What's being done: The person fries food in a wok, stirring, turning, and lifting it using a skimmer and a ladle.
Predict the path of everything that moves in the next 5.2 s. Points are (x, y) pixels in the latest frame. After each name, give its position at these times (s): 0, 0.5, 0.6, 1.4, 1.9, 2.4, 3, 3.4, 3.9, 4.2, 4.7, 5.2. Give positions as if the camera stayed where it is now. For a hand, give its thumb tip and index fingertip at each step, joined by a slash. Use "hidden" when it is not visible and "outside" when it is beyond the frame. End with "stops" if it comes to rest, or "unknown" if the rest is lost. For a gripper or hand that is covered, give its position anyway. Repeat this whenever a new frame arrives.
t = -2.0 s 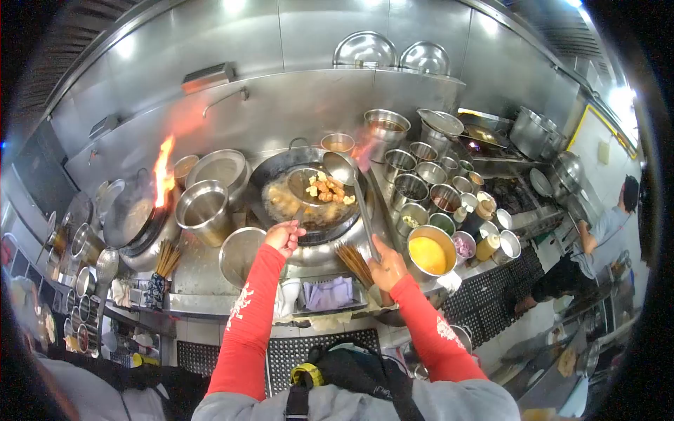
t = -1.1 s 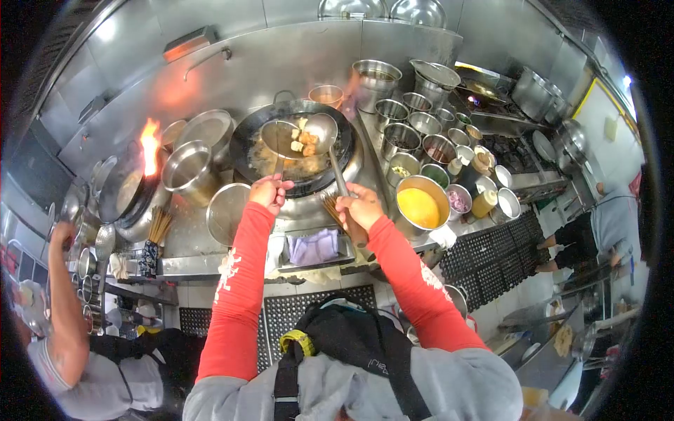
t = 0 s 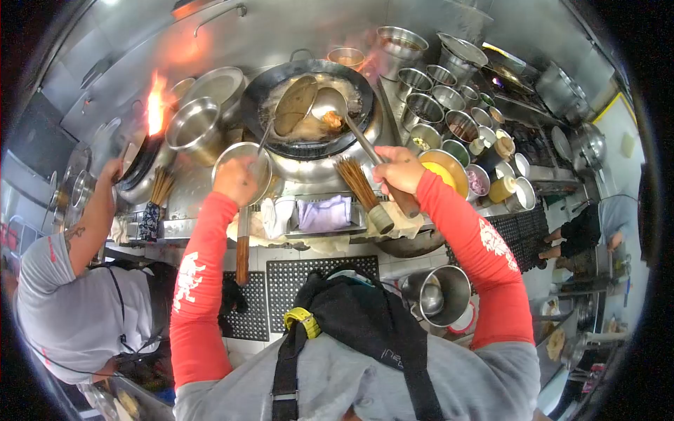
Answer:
small fine-mesh metal skimmer: (293, 108) (270, 102) (269, 104) (285, 109) (266, 95) (187, 122) (259, 87) (291, 95) (284, 94) (277, 84) (253, 99) (288, 120)
long steel ladle with wooden grip: (358, 137) (332, 140) (329, 140) (340, 115) (365, 106) (363, 114) (360, 103) (350, 119) (361, 123) (364, 115) (372, 121) (366, 119)
golden fried food pieces: (331, 120) (300, 124) (294, 122) (308, 104) (282, 86) (295, 98) (295, 98) (309, 91) (312, 97) (312, 102) (306, 107) (313, 105)
left hand: (247, 175)/(254, 162) (249, 165)/(252, 153) (248, 162)/(251, 147) (276, 163)/(275, 151) (247, 151)/(250, 141) (177, 160)/(174, 162) (241, 133)/(245, 129) (267, 136)/(272, 128) (260, 148)/(264, 138) (259, 141)/(261, 132) (230, 150)/(235, 141) (263, 152)/(266, 150)
right hand: (375, 172)/(373, 153) (345, 166)/(339, 160) (340, 157)/(339, 153) (356, 163)/(354, 135) (374, 150)/(381, 129) (376, 165)/(381, 142) (365, 150)/(370, 128) (355, 146)/(359, 135) (371, 153)/(374, 141) (372, 160)/(375, 136) (388, 172)/(388, 145) (380, 170)/(380, 145)

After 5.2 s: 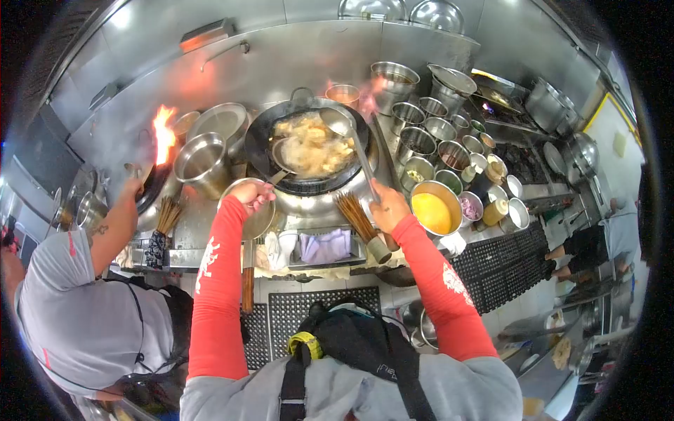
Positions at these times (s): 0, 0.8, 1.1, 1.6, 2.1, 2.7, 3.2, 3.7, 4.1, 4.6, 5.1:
small fine-mesh metal skimmer: (291, 159) (296, 156) (291, 154) (292, 146) (287, 144) (297, 140) (255, 138) (271, 139) (241, 124) (289, 132) (304, 141)
long steel ladle with wooden grip: (361, 157) (363, 162) (363, 165) (351, 166) (353, 178) (334, 188) (318, 173) (216, 155) (297, 117) (372, 141) (370, 153)
golden fried food pieces: (314, 145) (319, 154) (305, 150) (309, 144) (299, 151) (309, 170) (284, 149) (259, 143) (259, 143) (302, 131) (314, 140)
left hand: (268, 189)/(271, 187) (258, 198)/(264, 193) (255, 196)/(261, 190) (258, 193)/(264, 186) (265, 186)/(269, 178) (284, 194)/(281, 191) (247, 197)/(252, 184) (244, 184)/(259, 194) (230, 175)/(233, 165) (271, 165)/(275, 161) (273, 182)/(278, 176)
right hand: (375, 203)/(375, 181) (378, 210)/(379, 187) (378, 208)/(378, 185) (358, 195)/(361, 179) (369, 199)/(368, 192) (346, 193)/(346, 197) (336, 186)/(335, 178) (225, 177)/(225, 165) (307, 155)/(308, 134) (376, 191)/(383, 172) (388, 210)/(390, 183)

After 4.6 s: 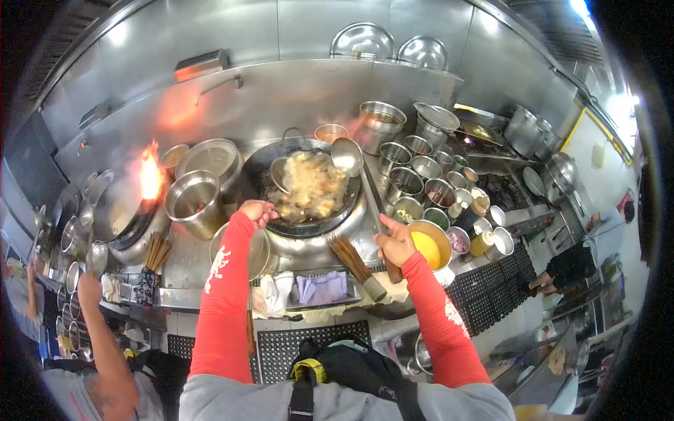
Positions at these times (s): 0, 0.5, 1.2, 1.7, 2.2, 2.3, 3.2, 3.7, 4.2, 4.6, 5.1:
small fine-mesh metal skimmer: (286, 177) (304, 187) (302, 189) (289, 177) (275, 190) (274, 190) (284, 161) (317, 172) (320, 190) (311, 197) (317, 195)
long steel ladle with wooden grip: (372, 189) (370, 201) (379, 193) (342, 182) (304, 190) (273, 189) (363, 186) (371, 204) (373, 211) (388, 225) (377, 226)
golden fried food pieces: (312, 183) (328, 194) (332, 194) (304, 179) (283, 191) (277, 189) (307, 192) (318, 195) (324, 208) (328, 216) (332, 208)
left hand: (269, 209)/(273, 205) (274, 228)/(277, 222) (275, 233)/(278, 224) (273, 230)/(273, 219) (265, 235)/(266, 226) (264, 232)/(267, 225) (263, 199)/(264, 193) (292, 216)/(292, 207) (282, 232)/(286, 222) stops
right hand: (377, 237)/(382, 218) (388, 254)/(389, 228) (404, 232)/(395, 210) (348, 215)/(351, 196) (319, 205)/(316, 198) (288, 202)/(283, 197) (393, 222)/(384, 209) (404, 236)/(392, 216) (413, 244)/(400, 224) (435, 270)/(424, 246) (412, 268)/(405, 244)

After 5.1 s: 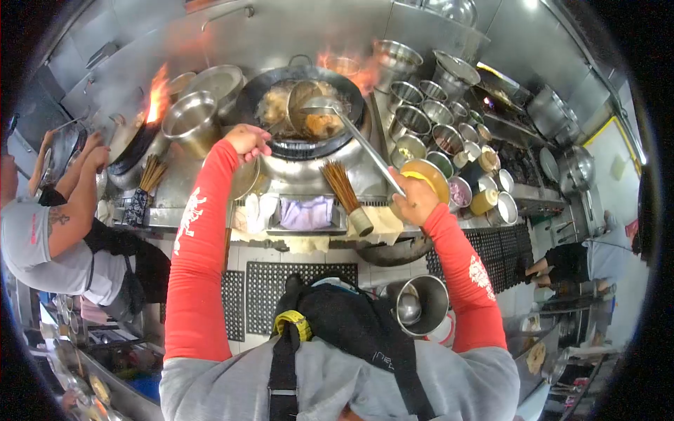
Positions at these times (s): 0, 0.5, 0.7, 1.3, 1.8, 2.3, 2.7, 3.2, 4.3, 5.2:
small fine-mesh metal skimmer: (306, 108) (309, 109) (310, 108) (299, 109) (245, 83) (282, 94) (308, 101) (310, 104) (261, 100) (276, 110)
long steel ladle with wooden grip: (365, 145) (383, 138) (379, 144) (356, 141) (388, 167) (385, 216) (386, 217) (388, 222) stops
golden fried food pieces: (322, 124) (327, 120) (327, 121) (310, 121) (303, 106) (315, 98) (330, 99) (335, 107) (312, 107) (316, 110)
left hand: (261, 146)/(268, 137) (260, 140)/(267, 134) (263, 140)/(271, 134) (268, 142)/(272, 139) (219, 131)/(216, 121) (249, 121)/(254, 119) (265, 124)/(270, 123) (261, 133)/(267, 130) (232, 132)/(238, 130) (227, 160)/(233, 154)
right hand: (399, 198)/(394, 170) (427, 199)/(419, 168) (409, 195)/(405, 165) (387, 189)/(379, 165) (395, 243)/(404, 218) (387, 271)/(394, 252) (387, 270)/(395, 251) (390, 278)/(398, 253) stops

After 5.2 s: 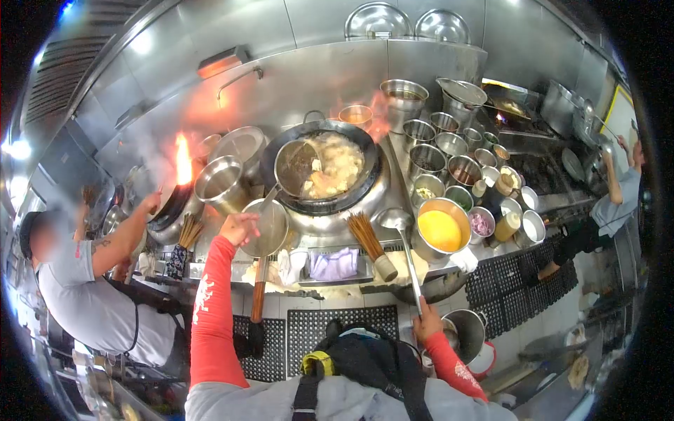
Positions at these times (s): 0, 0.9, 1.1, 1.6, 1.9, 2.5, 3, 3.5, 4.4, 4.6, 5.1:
small fine-mesh metal skimmer: (295, 171) (281, 151) (232, 160) (218, 178) stops
left hand: (252, 224)/(258, 218) (256, 213)/(260, 205) (223, 217)/(226, 212) (190, 210)/(197, 213) (208, 254)/(210, 253) (332, 311)/(334, 307) (343, 315)/(344, 312) (346, 316)/(347, 313) (324, 303)/(324, 295) (273, 292)/(273, 286) (281, 365)/(281, 363)
right hand: (417, 320)/(424, 297) (389, 312)/(391, 302) (377, 311)/(379, 304) (373, 289)/(377, 290) (381, 284)/(385, 283) (376, 287)/(378, 289) (373, 286)/(378, 286) (372, 286)/(377, 290) (379, 282)/(384, 276) (375, 297)/(380, 295) (364, 329)/(367, 323)

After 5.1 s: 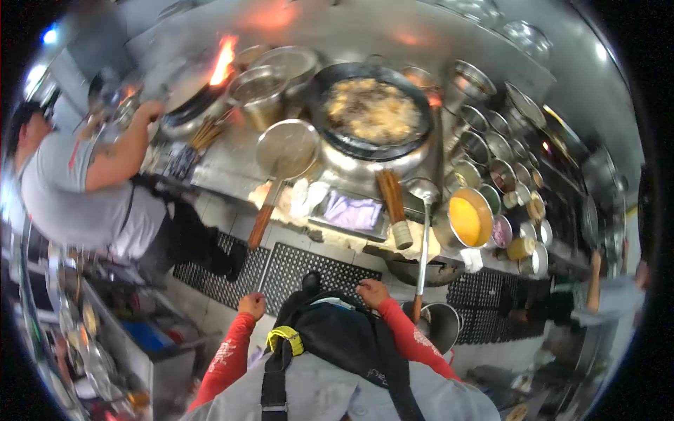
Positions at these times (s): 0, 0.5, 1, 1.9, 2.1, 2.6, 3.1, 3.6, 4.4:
large mesh strainer with wooden handle: (286, 154) (286, 154) (278, 153) (347, 76) (376, 78) (377, 107) (375, 94) (374, 94) (354, 110)
left hand: (261, 300)/(261, 297) (243, 286)/(249, 293) (242, 238)/(250, 224) (326, 105)/(328, 104) (353, 110)/(350, 101) (313, 146)/(331, 123) (301, 109)/(322, 95) (302, 105)/(321, 94) (296, 155)/(310, 132)
right hand: (357, 289)/(361, 284) (326, 290)/(335, 289) (342, 287)/(348, 280) (406, 316)/(412, 307) (407, 313)/(411, 305) (398, 307)/(403, 299) (383, 302)/(393, 292) (374, 297)/(380, 289) (378, 297)/(385, 286)

